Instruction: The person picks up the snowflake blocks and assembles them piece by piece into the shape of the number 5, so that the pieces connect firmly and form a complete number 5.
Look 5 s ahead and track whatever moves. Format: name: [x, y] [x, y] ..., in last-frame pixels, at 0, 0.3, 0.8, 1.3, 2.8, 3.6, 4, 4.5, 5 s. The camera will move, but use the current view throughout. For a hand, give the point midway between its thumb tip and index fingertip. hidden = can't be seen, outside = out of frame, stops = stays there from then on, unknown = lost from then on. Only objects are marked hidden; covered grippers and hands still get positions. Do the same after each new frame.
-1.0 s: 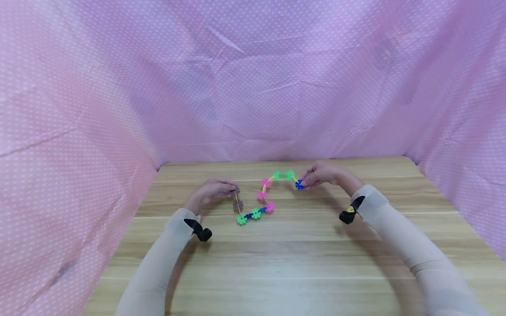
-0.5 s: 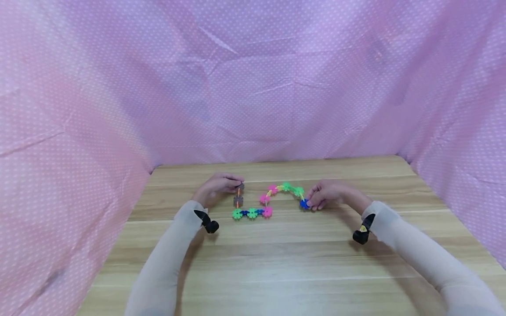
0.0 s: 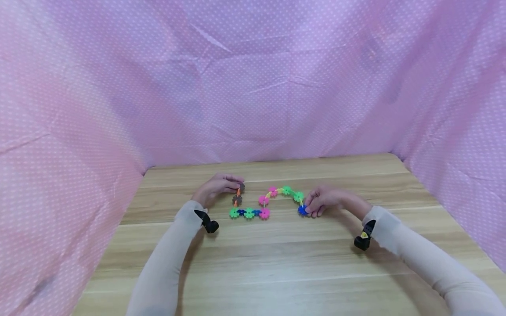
left hand: [238, 185] [239, 184] [230, 187] [223, 205] [231, 197] [240, 184] [242, 182] stops
right hand: [306, 212] [306, 215] [309, 199] [293, 186] [294, 197] [295, 211] [291, 217] [288, 219] [285, 220]

